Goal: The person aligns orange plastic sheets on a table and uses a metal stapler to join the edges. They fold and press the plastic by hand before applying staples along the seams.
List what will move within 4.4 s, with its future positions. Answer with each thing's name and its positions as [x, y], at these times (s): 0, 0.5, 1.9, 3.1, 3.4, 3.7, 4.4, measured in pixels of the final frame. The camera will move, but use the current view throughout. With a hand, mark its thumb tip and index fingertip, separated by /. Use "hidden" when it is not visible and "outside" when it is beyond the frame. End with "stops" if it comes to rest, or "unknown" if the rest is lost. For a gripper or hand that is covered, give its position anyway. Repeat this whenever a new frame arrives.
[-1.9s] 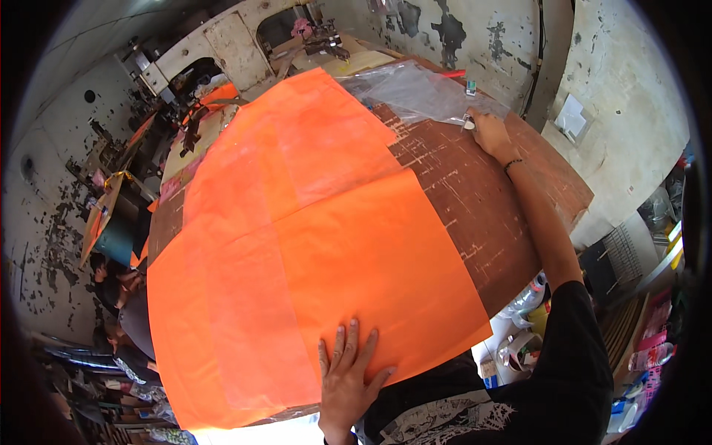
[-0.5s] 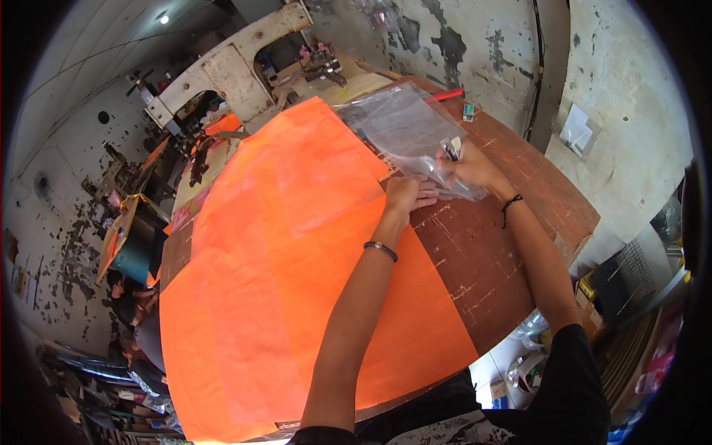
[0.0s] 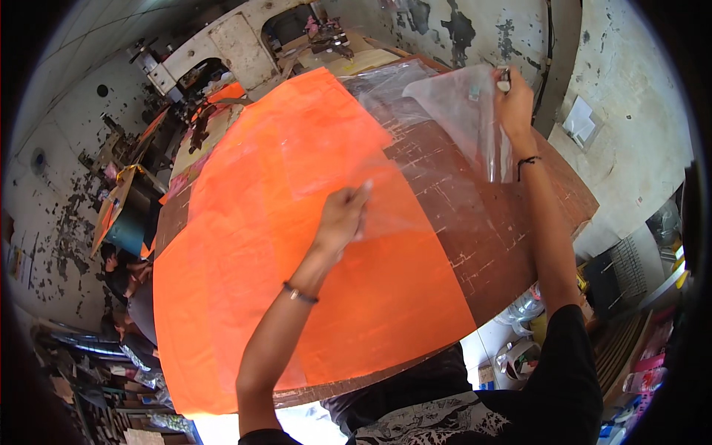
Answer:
small metal stapler: [504, 81] [457, 156] [497, 331] [498, 346] [494, 346] [491, 341] [492, 323]
large orange plastic sheet: [289, 234] [289, 234] [289, 234] [278, 306] [289, 283] [281, 273] [281, 268]
wide clear plastic sheet: [417, 195] [364, 275] [383, 275] [366, 289] [373, 289] [370, 287] [363, 289]
long clear plastic strip: [467, 117] [433, 114] [459, 184] stops
left hand: [368, 181]/[364, 205] [348, 332]/[352, 344] [314, 406]/[265, 353] [224, 422]/[215, 423] [312, 351]/[293, 311] [338, 318]/[318, 274] unknown
right hand: [501, 76]/[499, 66] [473, 149]/[460, 144] [477, 325]/[492, 320] [476, 332]/[485, 324] [467, 338]/[478, 335] [467, 335]/[478, 337] [466, 320]/[480, 323]

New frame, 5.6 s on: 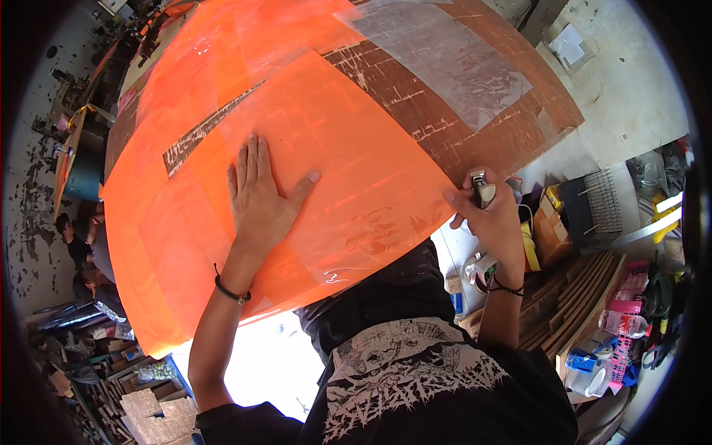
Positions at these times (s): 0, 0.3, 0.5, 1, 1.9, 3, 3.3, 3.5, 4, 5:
small metal stapler: [482, 189] [484, 190] [488, 191] [490, 187] [497, 200] [482, 241] [472, 238] [477, 234] [480, 223] [478, 225]
large orange plastic sheet: [261, 136] [262, 130] [264, 128] [253, 142] [269, 200] [237, 189] [243, 197] [251, 200] [255, 200] [246, 158]
wide clear plastic sheet: [339, 167] [343, 166] [343, 167] [341, 162] [341, 192] [333, 181] [335, 189] [337, 191] [332, 186] [326, 174]
right hand: [454, 187]/[468, 189] [454, 189]/[471, 191] [454, 193]/[471, 193] [457, 192]/[474, 186] [464, 195]/[484, 191] [447, 234]/[467, 231] [439, 228]/[457, 226] [445, 227]/[462, 225] [444, 216]/[464, 215] [444, 228]/[460, 221]

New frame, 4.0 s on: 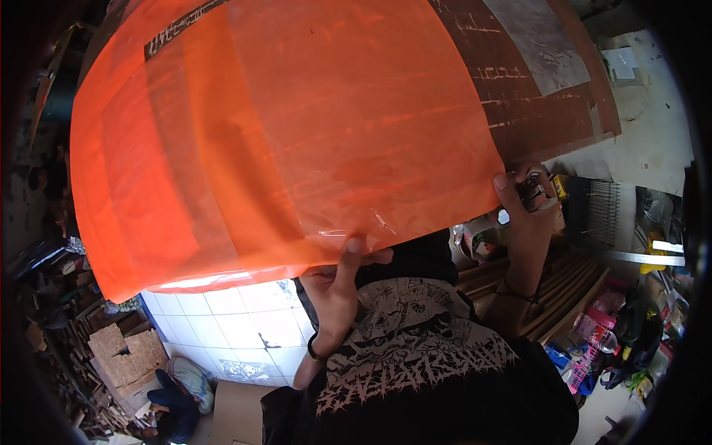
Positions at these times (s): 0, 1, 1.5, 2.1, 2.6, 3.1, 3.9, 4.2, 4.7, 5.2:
large orange plastic sheet: [256, 100] [255, 43] [253, 41] [253, 39] [243, 42] [249, 74] [252, 89] [265, 75] [263, 63] [257, 60]
wide clear plastic sheet: [362, 100] [356, 80] [358, 84] [357, 79] [356, 79] [360, 90] [363, 104] [368, 93] [364, 87] [361, 85]
left hand: [352, 233]/[361, 227] [312, 231]/[333, 230] [307, 226]/[332, 227] [307, 226]/[329, 225] [312, 227]/[331, 226] [314, 225]/[333, 223] [323, 234]/[334, 227] [318, 234]/[331, 230] [316, 235]/[329, 231] [315, 231]/[333, 227]
right hand: [498, 172]/[516, 177] [489, 185]/[506, 182] [491, 180]/[505, 178] [490, 178]/[506, 176] [492, 182]/[509, 181] [497, 177]/[513, 176] [498, 181]/[514, 178] [504, 177]/[513, 179] [497, 184]/[511, 182] [496, 183]/[511, 181]

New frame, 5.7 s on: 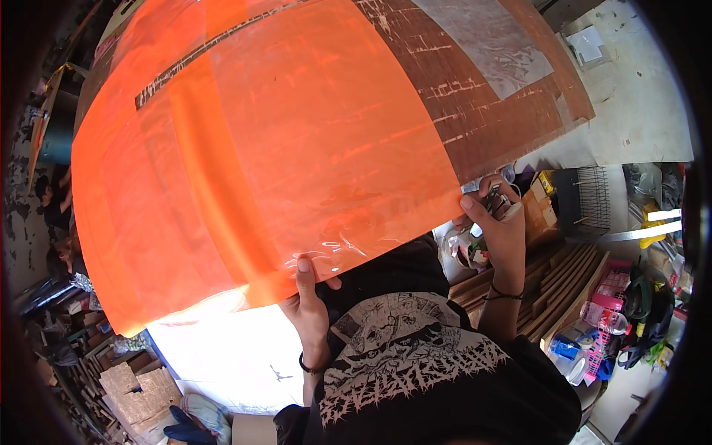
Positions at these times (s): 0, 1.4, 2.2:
small metal stapler: [497, 201] [402, 269] [399, 274]
large orange plastic sheet: [239, 122] [254, 168] [251, 185]
wide clear plastic sheet: [332, 128] [339, 154] [334, 164]
left hand: [299, 256]/[317, 253] [366, 248]/[378, 239] [371, 246]/[384, 240]
right hand: [465, 193]/[480, 191] [409, 245]/[388, 245] [400, 243]/[385, 235]

